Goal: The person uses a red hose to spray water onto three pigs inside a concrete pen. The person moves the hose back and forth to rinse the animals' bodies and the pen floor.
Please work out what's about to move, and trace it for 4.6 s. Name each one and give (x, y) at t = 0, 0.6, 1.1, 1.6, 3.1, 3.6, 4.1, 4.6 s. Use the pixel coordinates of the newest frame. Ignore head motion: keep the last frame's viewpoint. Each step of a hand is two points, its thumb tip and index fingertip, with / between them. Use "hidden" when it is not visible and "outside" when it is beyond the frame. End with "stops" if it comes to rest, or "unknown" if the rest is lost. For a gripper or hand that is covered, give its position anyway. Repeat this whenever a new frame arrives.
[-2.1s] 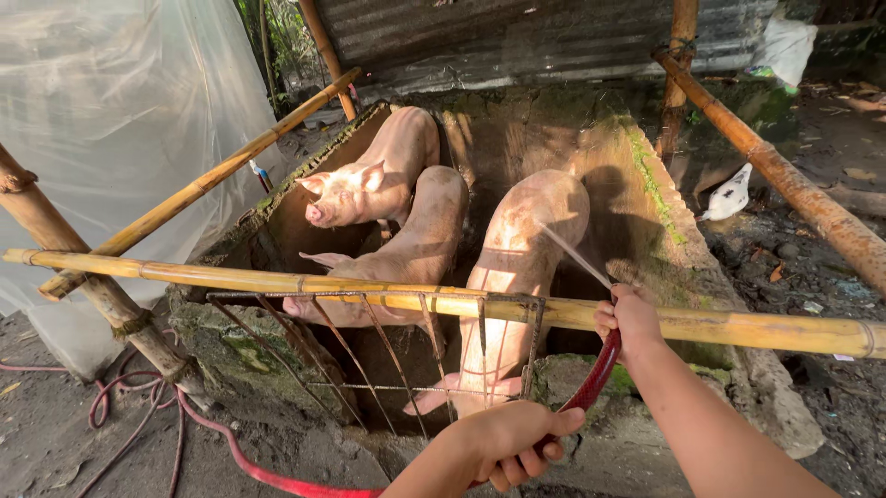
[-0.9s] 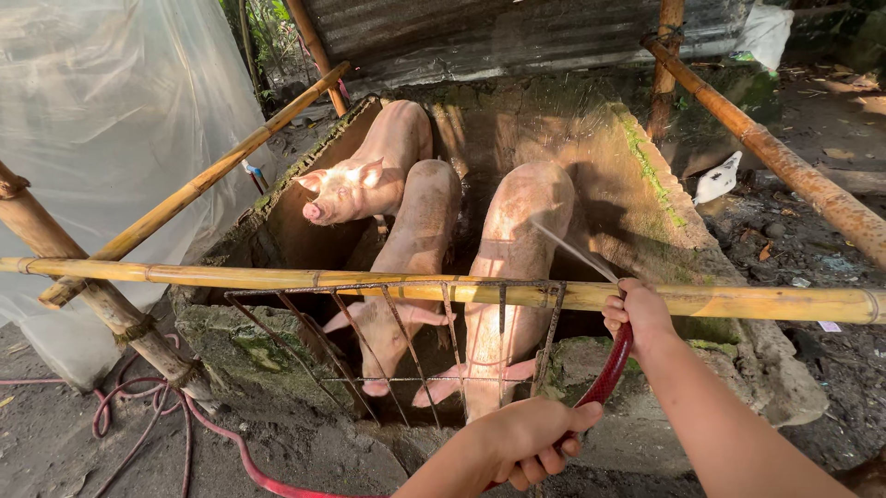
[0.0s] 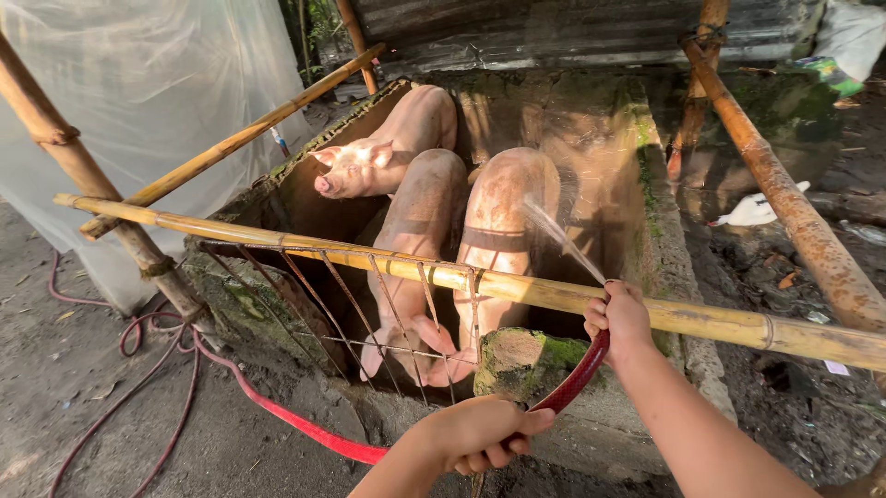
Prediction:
red hose: (579, 376) (561, 369) (548, 374) (518, 335) (499, 320) (508, 312) (510, 309) (488, 305)
left hand: (553, 416)/(505, 443) (540, 409)/(491, 445) (518, 409)/(469, 440) (485, 366)/(435, 399) (459, 348)/(415, 377) (472, 340)/(426, 369) (471, 335)/(429, 366) (452, 336)/(409, 370)
right hand: (611, 284)/(612, 285) (593, 270)/(591, 270) (589, 286)/(591, 288) (563, 250)/(565, 248) (552, 239)/(557, 240) (558, 224)/(560, 222) (549, 231)/(559, 218) (525, 210)/(532, 212)

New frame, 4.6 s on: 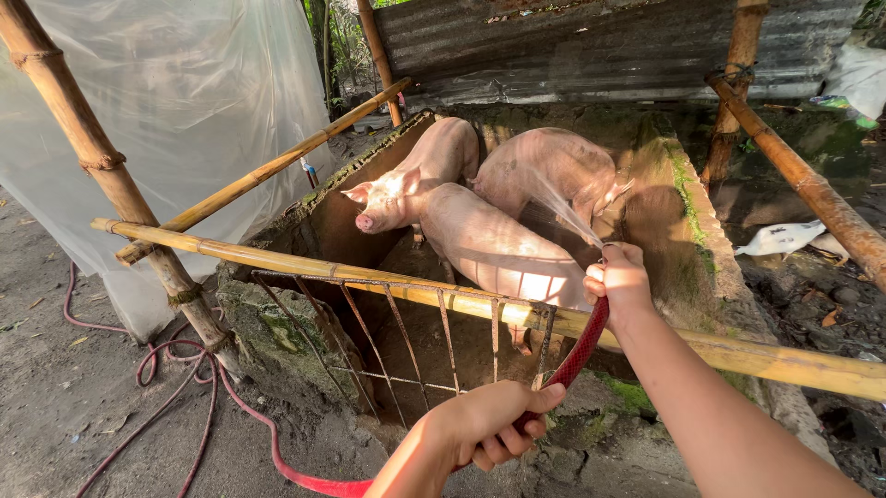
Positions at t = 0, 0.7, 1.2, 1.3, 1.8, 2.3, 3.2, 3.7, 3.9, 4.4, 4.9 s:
red hose: (583, 349) (577, 340) (575, 333) (577, 330) (584, 328) (581, 331) (571, 336) stops
left hand: (563, 386)/(522, 423) (557, 379)/(516, 415) (553, 368)/(515, 404) (554, 366)/(516, 401) (559, 358)/(518, 388) (558, 363)/(515, 395) (547, 369)/(508, 405) stops
right hand: (605, 247)/(611, 248) (600, 243)/(604, 246) (600, 238)/(607, 241) (604, 238)/(611, 240) (634, 239)/(641, 242) (623, 244)/(630, 243) (609, 247)/(615, 247) stops

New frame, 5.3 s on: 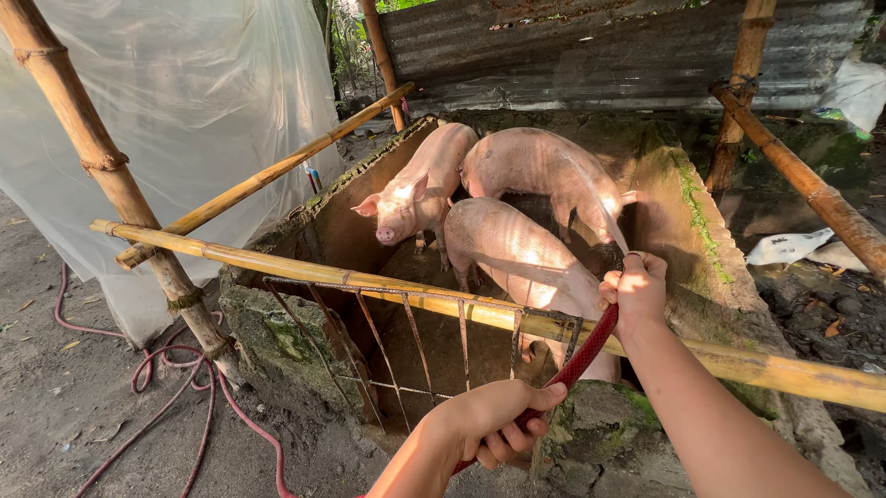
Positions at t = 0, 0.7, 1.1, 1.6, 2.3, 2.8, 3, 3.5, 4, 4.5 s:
red hose: (591, 347) (592, 351) (617, 374) (605, 371) (605, 365) (582, 360) (566, 354) (555, 348) (553, 344) (568, 346)
left hand: (566, 386)/(522, 421) (567, 391)/(524, 426) (590, 408)/(542, 438) (581, 413)/(537, 448) (578, 408)/(533, 440) (558, 401)/(518, 442) (545, 394)/(503, 438) (534, 390)/(492, 433) (533, 386)/(492, 426) (542, 386)/(501, 422)
right hand: (628, 257)/(635, 256) (636, 264)/(642, 265) (667, 291)/(675, 295) (638, 278)/(646, 277) (645, 272)/(651, 273) (613, 255)/(616, 257) (592, 249)/(596, 252) (576, 241)/(577, 248) (580, 240)/(582, 245) (615, 253)/(621, 256)

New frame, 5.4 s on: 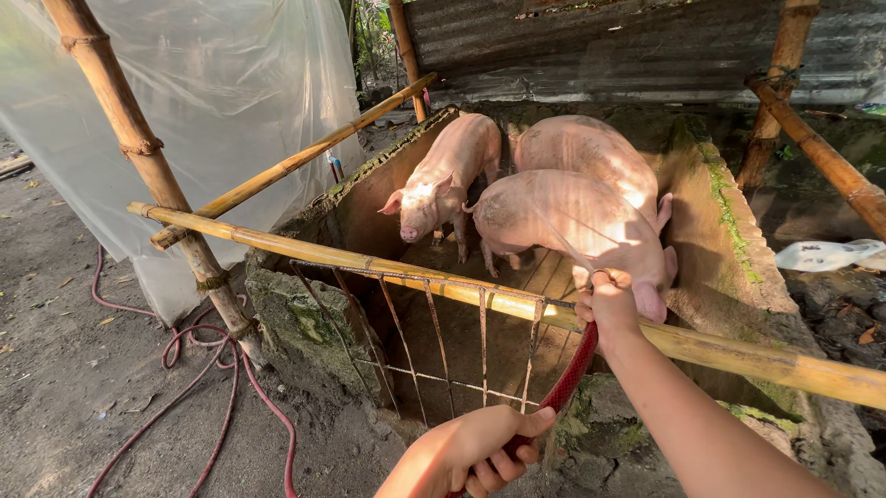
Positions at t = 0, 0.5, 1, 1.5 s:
red hose: (574, 371) (576, 374) (606, 397) (601, 416)
left hand: (553, 411)/(513, 449) (547, 409)/(508, 444) (571, 425)/(525, 447) (564, 442)/(515, 463)
right hand: (594, 273)/(598, 279) (610, 287)/(618, 284) (656, 315)/(665, 324) (662, 339)/(670, 346)

